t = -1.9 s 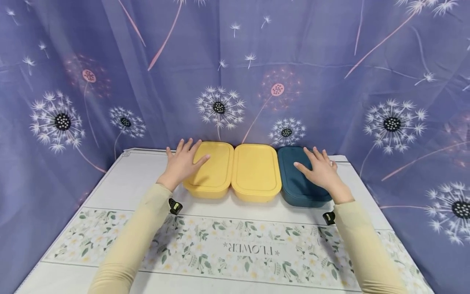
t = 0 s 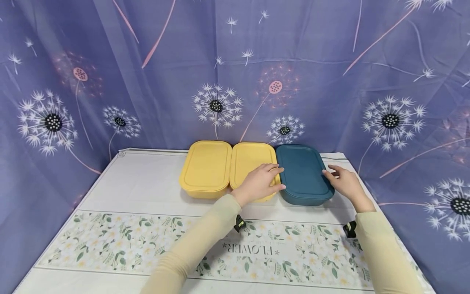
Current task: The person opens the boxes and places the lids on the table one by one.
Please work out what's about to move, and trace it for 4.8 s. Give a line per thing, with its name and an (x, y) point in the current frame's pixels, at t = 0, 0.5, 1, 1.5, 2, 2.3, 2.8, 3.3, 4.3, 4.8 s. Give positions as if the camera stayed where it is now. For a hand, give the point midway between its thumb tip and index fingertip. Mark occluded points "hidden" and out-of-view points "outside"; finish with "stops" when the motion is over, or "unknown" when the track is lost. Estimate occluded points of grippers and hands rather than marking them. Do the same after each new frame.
teal box lid: (304, 170) (304, 171) (304, 171) (307, 173) (309, 175) (308, 175) (309, 174) (313, 175) stops
teal box: (305, 180) (305, 181) (305, 182) (308, 183) (310, 185) (309, 186) (310, 185) (313, 186) stops
left hand: (287, 177) (293, 190) (294, 194) (301, 198) (306, 201) (305, 199) (300, 195) (307, 199) (308, 194) (301, 187)
right hand: (328, 168) (328, 172) (328, 175) (331, 176) (334, 177) (335, 178) (340, 184) (345, 183) (349, 184) (352, 199)

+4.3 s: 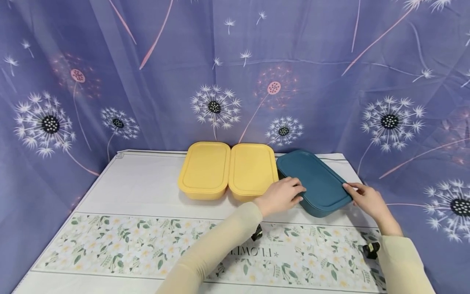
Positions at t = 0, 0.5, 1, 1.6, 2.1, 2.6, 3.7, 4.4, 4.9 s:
teal box lid: (314, 178) (313, 178) (311, 177) (307, 177) (308, 177) (309, 180) (314, 184) (315, 186) (315, 188)
teal box: (314, 189) (313, 188) (311, 188) (307, 188) (308, 187) (309, 191) (313, 195) (314, 197) (315, 198)
left hand: (307, 195) (300, 188) (301, 189) (297, 190) (289, 182) (293, 190) (292, 198) (294, 202) (297, 206)
right hand: (348, 185) (351, 200) (349, 196) (345, 192) (343, 197) (348, 195) (353, 187) stops

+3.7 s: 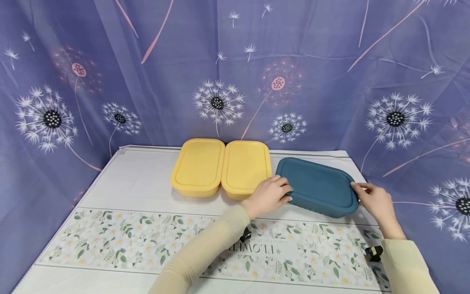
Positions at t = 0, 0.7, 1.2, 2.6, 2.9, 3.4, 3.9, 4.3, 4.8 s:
left hand: (295, 195) (297, 200) (300, 204) (297, 207) (298, 206) (298, 207) (297, 201) (296, 196) (294, 192)

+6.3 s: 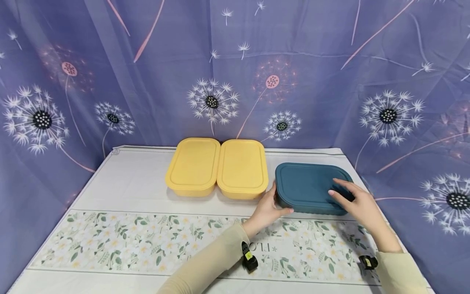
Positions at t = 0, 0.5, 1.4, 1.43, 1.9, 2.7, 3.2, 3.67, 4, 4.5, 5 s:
right hand: (335, 186) (328, 190) (311, 196) (310, 196) (299, 199) (293, 204) stops

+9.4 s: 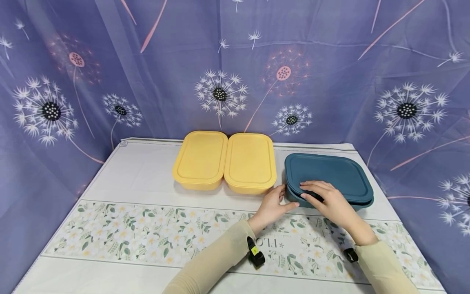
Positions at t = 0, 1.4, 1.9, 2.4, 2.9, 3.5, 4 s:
left hand: (295, 193) (293, 187) (293, 187) (293, 186) stops
right hand: (304, 193) (376, 178) (373, 178) stops

